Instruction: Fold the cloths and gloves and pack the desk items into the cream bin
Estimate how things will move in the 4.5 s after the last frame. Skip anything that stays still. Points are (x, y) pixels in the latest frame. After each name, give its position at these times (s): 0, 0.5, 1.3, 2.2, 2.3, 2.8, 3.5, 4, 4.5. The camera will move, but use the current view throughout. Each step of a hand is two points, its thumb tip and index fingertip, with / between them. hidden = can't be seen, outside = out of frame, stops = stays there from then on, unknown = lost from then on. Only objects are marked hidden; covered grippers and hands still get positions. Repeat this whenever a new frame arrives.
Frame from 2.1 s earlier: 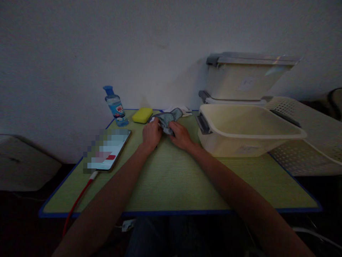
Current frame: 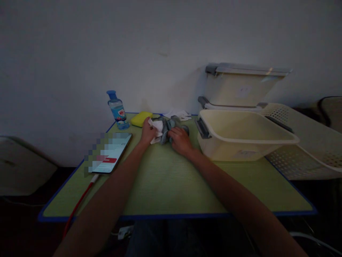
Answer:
grey-green cloth: (171, 128) (175, 123) (192, 128) stops
white glove: (157, 130) (162, 141) stops
yellow sponge: (141, 119) (142, 116) (153, 123) (160, 124) (160, 125) (166, 126) (171, 125) stops
left hand: (156, 128)/(152, 115) (148, 124)/(147, 116) (152, 124)/(149, 122) unknown
right hand: (173, 138)/(167, 138) (168, 137)/(166, 129) (160, 143)/(156, 138) (163, 138)/(163, 136) (162, 138)/(164, 132) (161, 145)/(175, 113) (165, 137)/(179, 114) (166, 136)/(177, 113) (169, 137)/(174, 115)

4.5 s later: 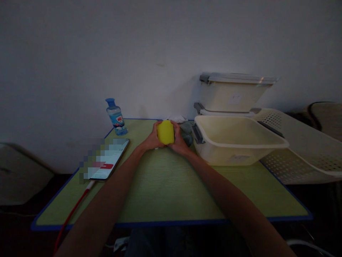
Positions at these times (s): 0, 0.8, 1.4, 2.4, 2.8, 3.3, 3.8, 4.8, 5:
yellow sponge: (166, 133) (164, 130) (166, 128) (206, 100) (245, 148) (230, 147) (236, 146) (240, 147) (241, 148)
open cream bin with grey latches: (237, 140) (237, 140) (236, 140) (229, 142) (226, 143) (224, 145) (223, 145) (227, 146) (228, 146)
left hand: (169, 145)/(163, 122) (166, 143)/(159, 123) (166, 140)/(157, 122) (190, 120)/(181, 93) (220, 157)/(236, 129) (220, 155)/(221, 135) (208, 148)/(219, 152) (216, 159)/(231, 156) (213, 162)/(232, 156)
right hand: (165, 142)/(170, 121) (181, 167)/(173, 165) (240, 150)/(247, 143) (240, 165)/(237, 172) (235, 167)/(235, 172) (235, 167)/(232, 174) (235, 168)/(233, 175) (238, 169)/(235, 177) (238, 168)/(236, 176)

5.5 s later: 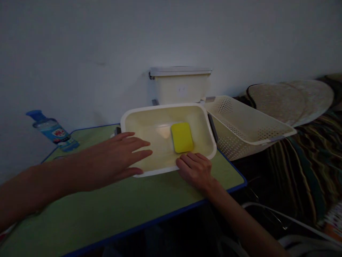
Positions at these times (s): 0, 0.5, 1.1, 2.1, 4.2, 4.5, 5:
white glove: (113, 139) (113, 139) (113, 139) (109, 139) (93, 168) (104, 161) (95, 172)
open cream bin with grey latches: (168, 138) (180, 132) (184, 129) (185, 126) stops
left hand: (143, 169)/(153, 155) (161, 162)/(152, 159) (172, 143)/(162, 143) (127, 149)/(127, 136) (110, 150)/(116, 149) (107, 140)/(111, 145) (113, 147)/(115, 141)
right hand: (181, 159)/(180, 166) (183, 152)/(190, 154) (184, 138)/(193, 136) (133, 178)/(130, 179) (123, 169)/(111, 171) (133, 166)/(118, 153) (115, 195)/(94, 190)

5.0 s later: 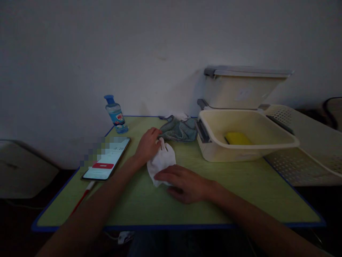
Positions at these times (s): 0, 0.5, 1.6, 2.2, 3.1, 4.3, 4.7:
white glove: (161, 163) (165, 163) (177, 154) stops
white glove: (180, 116) (180, 116) (179, 118) (178, 101) (162, 156) (162, 139) (168, 153)
left hand: (161, 140)/(162, 135) (178, 157)/(178, 144) (175, 114)/(172, 113) (173, 85)/(173, 86) (165, 130)/(164, 126) (152, 128)/(148, 133) (157, 156)/(156, 155)
right hand: (170, 188)/(155, 178) (166, 192)/(161, 188) (163, 193)/(163, 187) (164, 193)/(165, 186) (166, 183)/(166, 180) (174, 159)/(168, 154) (179, 154)/(171, 145)

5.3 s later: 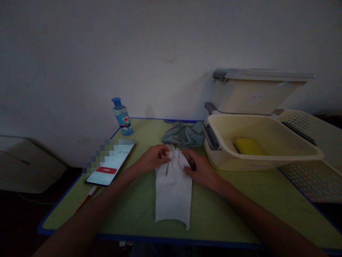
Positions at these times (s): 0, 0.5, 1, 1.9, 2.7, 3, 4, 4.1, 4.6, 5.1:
white glove: (171, 148) (171, 148) (171, 148) (174, 156) (178, 154) (178, 154) (181, 152) (181, 153) (185, 147) hidden
white glove: (174, 187) (177, 187) (173, 176) (174, 179) (179, 161) (178, 160) (179, 158) (179, 159) (182, 156) (187, 151)
left hand: (171, 159)/(170, 155) (169, 170)/(171, 154) (163, 151)/(165, 132) (177, 174)/(178, 174) (176, 159)/(179, 155) (175, 160)/(177, 154) (175, 154)/(177, 152) (175, 154)/(176, 152) (175, 148)/(177, 146) (184, 111)/(180, 113)
right hand: (187, 167)/(180, 156) (189, 162)/(186, 160) (193, 159)/(180, 154) (187, 186)/(178, 183) (185, 166)/(186, 162) (188, 164)/(190, 165) (193, 164)/(190, 164) (193, 165)/(190, 165) (194, 155)/(194, 156) (211, 117)/(218, 126)

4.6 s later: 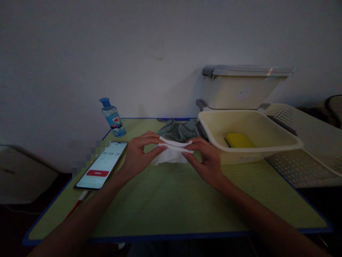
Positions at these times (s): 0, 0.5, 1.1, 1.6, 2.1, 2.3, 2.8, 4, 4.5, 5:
white glove: (173, 153) (176, 148) (176, 145) (179, 142) (182, 149) (179, 163) (172, 141) (168, 179) stops
left hand: (166, 145)/(168, 144) (171, 109)/(168, 110) (175, 114)/(167, 111) (173, 120)/(172, 115) (170, 127)/(173, 123) (169, 127)/(169, 123) (156, 163)/(161, 165) (203, 231)/(212, 200) (202, 231)/(211, 208) (201, 231)/(210, 209)
right hand: (184, 151)/(184, 153) (197, 113)/(204, 122) (196, 120)/(206, 128) (192, 125)/(198, 118) (194, 132)/(206, 129) (197, 133)/(205, 129) (191, 163)/(187, 167) (168, 165)/(166, 163) (169, 169)/(165, 166) (164, 168)/(162, 169)

